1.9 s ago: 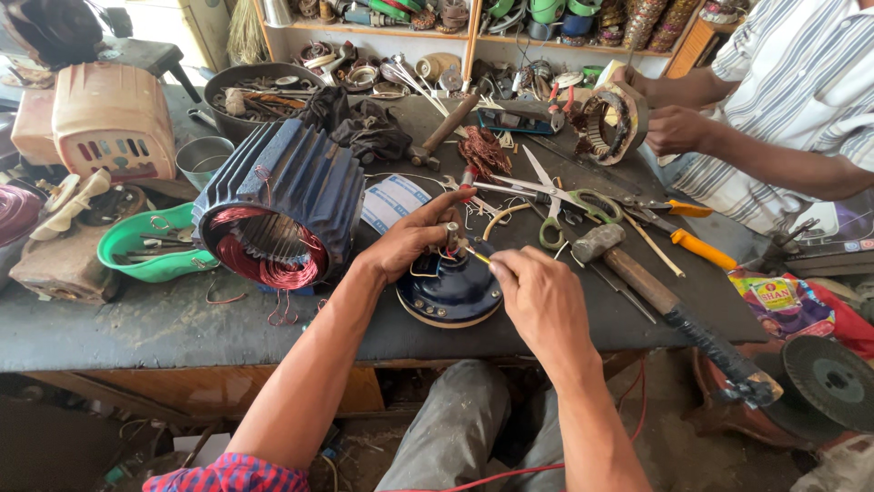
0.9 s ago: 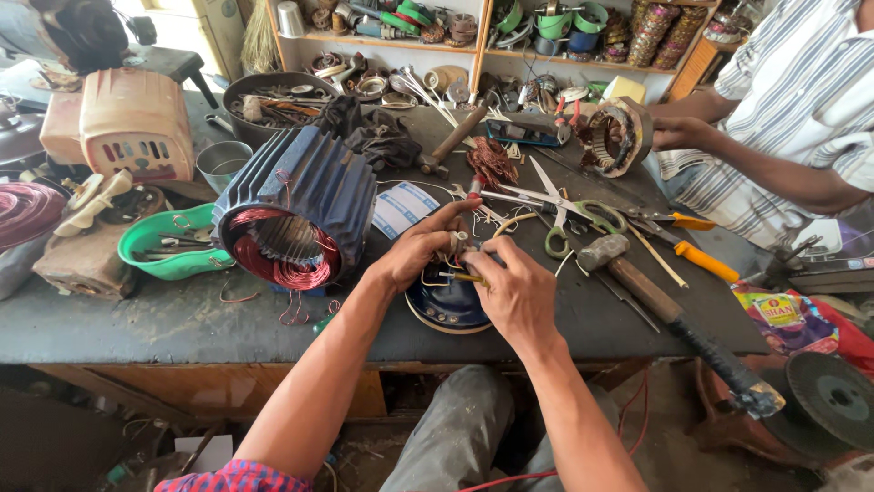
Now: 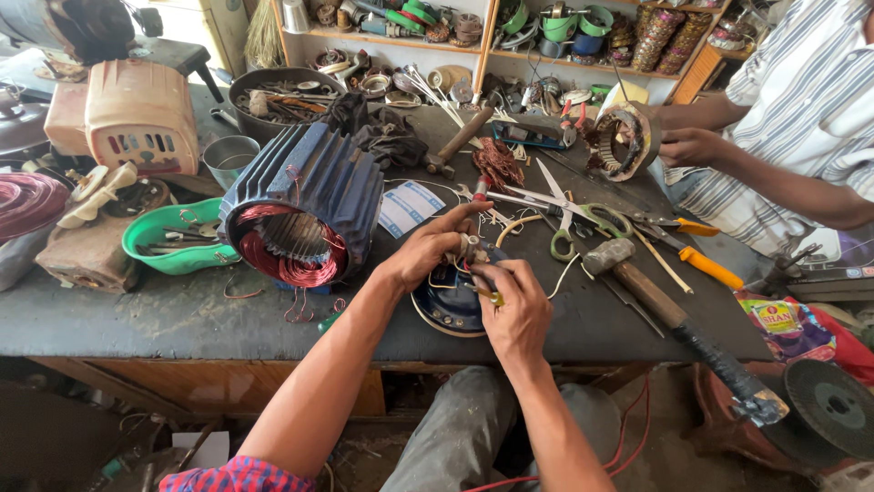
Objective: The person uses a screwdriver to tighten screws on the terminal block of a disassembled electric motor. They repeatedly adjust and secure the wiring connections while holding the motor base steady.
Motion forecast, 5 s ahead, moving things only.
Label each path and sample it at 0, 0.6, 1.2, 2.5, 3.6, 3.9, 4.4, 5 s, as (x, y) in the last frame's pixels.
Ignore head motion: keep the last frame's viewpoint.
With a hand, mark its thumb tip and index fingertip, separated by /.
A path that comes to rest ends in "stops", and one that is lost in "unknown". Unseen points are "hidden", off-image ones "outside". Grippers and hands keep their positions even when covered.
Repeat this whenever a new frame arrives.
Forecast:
yellow-handled screwdriver: (492, 295) (495, 286) (506, 288) (519, 271) (513, 277) (517, 275) stops
left hand: (464, 246)/(490, 205) (468, 247)/(490, 203) (472, 274)/(477, 216) (477, 270)/(460, 201) (475, 272)/(465, 204) (478, 272)/(460, 204) (473, 271)/(457, 199) (475, 265)/(455, 205)
right hand: (476, 277)/(480, 265) (478, 267)/(484, 260) (487, 272)/(494, 267) (493, 267)/(486, 273) (490, 266)/(493, 256) (489, 267)/(491, 259) (495, 265)/(497, 248) (494, 263)/(492, 243)

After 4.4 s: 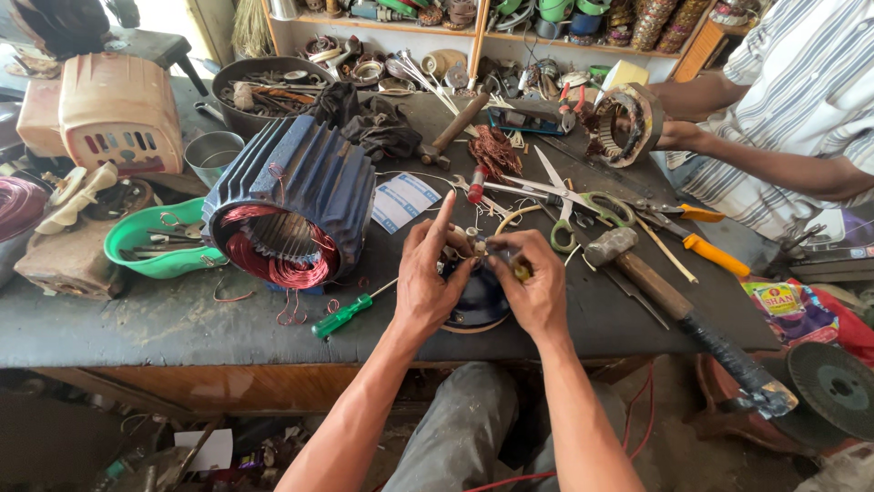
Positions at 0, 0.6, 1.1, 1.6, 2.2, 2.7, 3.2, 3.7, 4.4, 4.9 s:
yellow-handled screwdriver: (519, 269) (519, 268) (519, 267) (518, 267) (523, 268) (531, 269) (546, 248) (556, 270) (548, 269) (546, 268)
left hand: (468, 266)/(448, 193) (470, 260)/(447, 199) (471, 259)/(453, 200) (471, 259)/(462, 203) (480, 261)/(486, 202) (482, 259)/(496, 180) (486, 262)/(499, 203) (489, 262)/(501, 220) stops
right hand: (490, 259)/(492, 242) (490, 257)/(487, 237) (491, 256)/(487, 238) (491, 257)/(488, 238) (496, 256)/(491, 241) (500, 258)/(496, 242) (552, 252)/(541, 227) (546, 272)/(549, 257) (541, 269)/(543, 257) (539, 269)/(542, 256)

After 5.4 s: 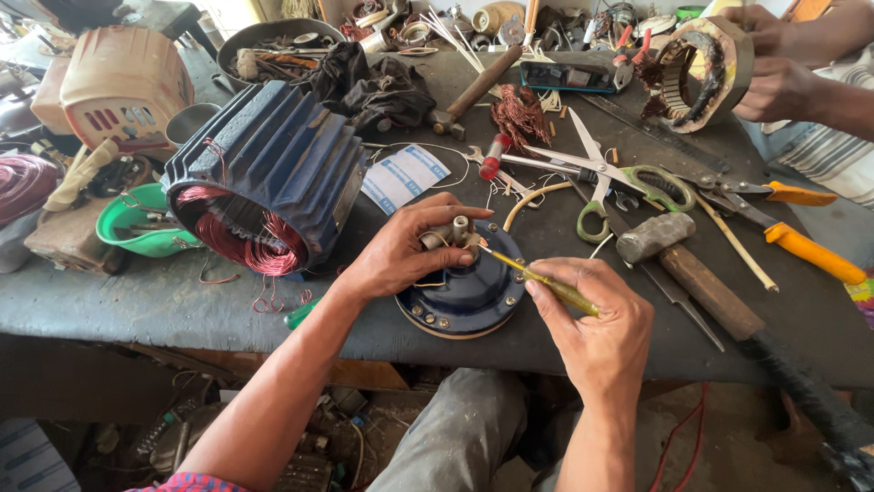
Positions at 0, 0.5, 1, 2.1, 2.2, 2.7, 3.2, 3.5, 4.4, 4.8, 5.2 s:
yellow-handled screwdriver: (542, 280) (539, 284) (539, 282) (536, 289) (528, 290) (549, 230) (512, 222) (502, 215) (562, 234) (535, 271) (533, 270)
left hand: (473, 264)/(492, 215) (475, 266)/(493, 214) (458, 258)/(490, 208) (462, 254)/(478, 226) (463, 254)/(480, 225) (461, 257)/(480, 228) (459, 262)/(489, 215) (452, 266)/(487, 215) (456, 255)/(481, 215) (455, 248)/(473, 231) (455, 250)/(470, 237)
right hand: (531, 283)/(536, 263) (524, 285)/(529, 261) (525, 284)/(530, 260) (523, 292)/(530, 269) (516, 292)/(521, 268) (555, 275)/(542, 257) (469, 261)/(469, 244) (469, 261)/(466, 241) (553, 242)/(552, 216) (527, 273)/(524, 254) (527, 277)/(520, 254)

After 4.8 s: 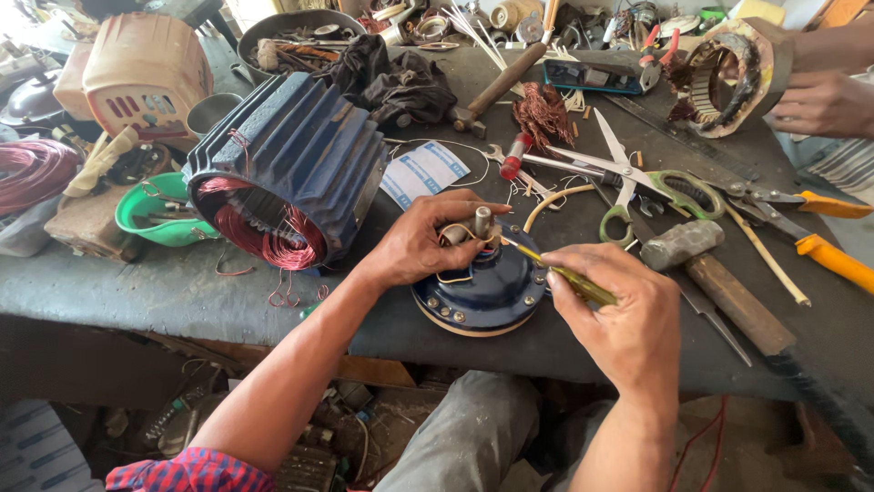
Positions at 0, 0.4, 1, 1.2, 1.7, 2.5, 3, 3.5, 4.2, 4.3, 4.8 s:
yellow-handled screwdriver: (563, 273) (560, 272) (561, 273) (562, 271) (535, 253) (556, 260) (552, 256) (537, 249) (557, 259) (542, 252) (542, 253)
right hand: (554, 275)/(552, 255) (553, 279)/(547, 256) (553, 280)/(547, 255) (554, 272)/(548, 253) (543, 255)/(542, 252) (539, 269)/(541, 243) (540, 261)/(541, 240) (535, 256)/(539, 240) (538, 264)/(537, 240) stops

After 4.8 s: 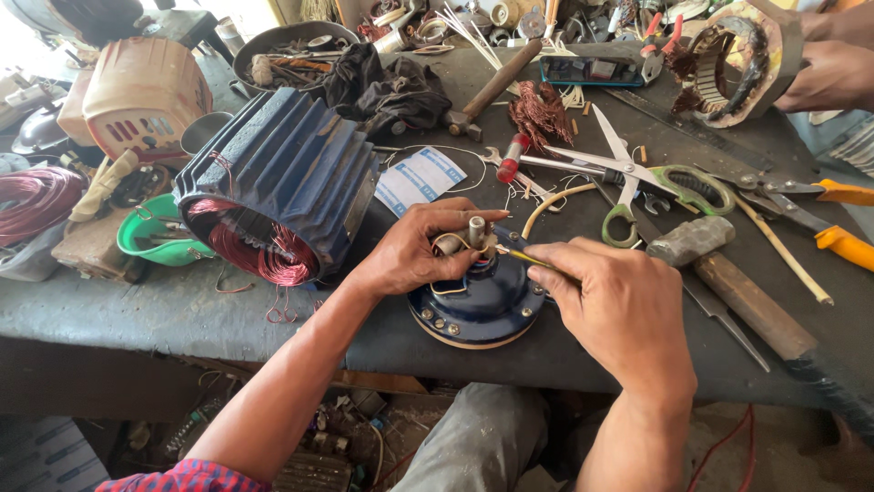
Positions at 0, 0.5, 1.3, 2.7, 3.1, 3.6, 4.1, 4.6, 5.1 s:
yellow-handled screwdriver: (535, 261) (533, 266) (532, 291) (545, 259) (612, 260) (508, 286) (508, 294) stops
left hand: (477, 261)/(488, 244) (479, 260)/(491, 244) (485, 286)/(487, 210) (475, 273)/(473, 211) (450, 273)/(481, 216) (459, 273)/(482, 219) (461, 280)/(478, 216) (466, 277)/(469, 214) (465, 275)/(468, 217)
right hand: (530, 274)/(534, 252) (530, 280)/(526, 252) (525, 305)/(520, 267) (531, 255)/(563, 224) (625, 231)/(664, 207) (485, 280)/(487, 263) (479, 283)/(475, 266) (485, 285)/(478, 265) (487, 287)/(477, 260)

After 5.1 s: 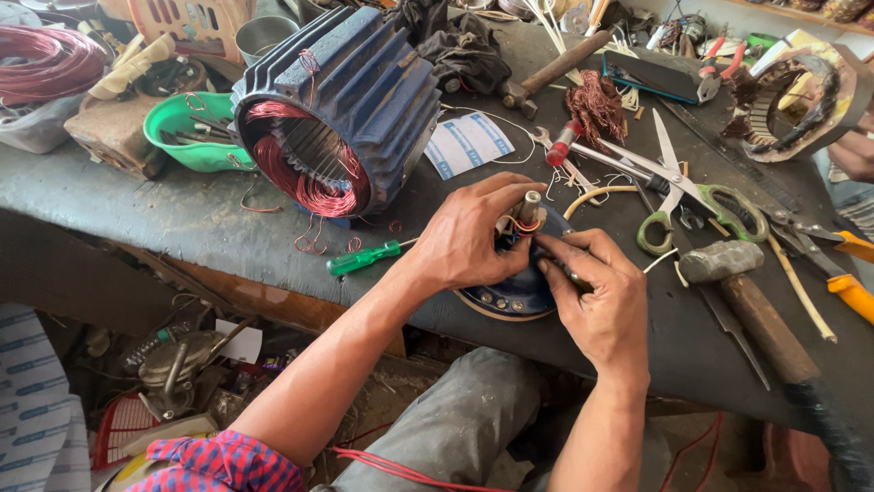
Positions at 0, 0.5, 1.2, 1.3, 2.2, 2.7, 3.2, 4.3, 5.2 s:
yellow-handled screwdriver: (565, 272) (566, 274) (569, 273) (578, 274) (622, 289) (664, 283) (654, 267) (634, 254) (616, 261)
left hand: (524, 245)/(542, 188) (527, 241)/(540, 189) (530, 237)/(531, 205) (529, 234)/(529, 205) (523, 231)/(549, 197) (520, 233)/(555, 193) (517, 230)/(556, 190) stops
right hand: (544, 261)/(542, 233) (545, 263)/(542, 232) (547, 266)/(545, 236) (565, 254)/(554, 229) (636, 269)/(653, 246) (662, 267)/(672, 256) (637, 274)/(648, 253) (624, 257)/(639, 242) (611, 261)/(615, 250)

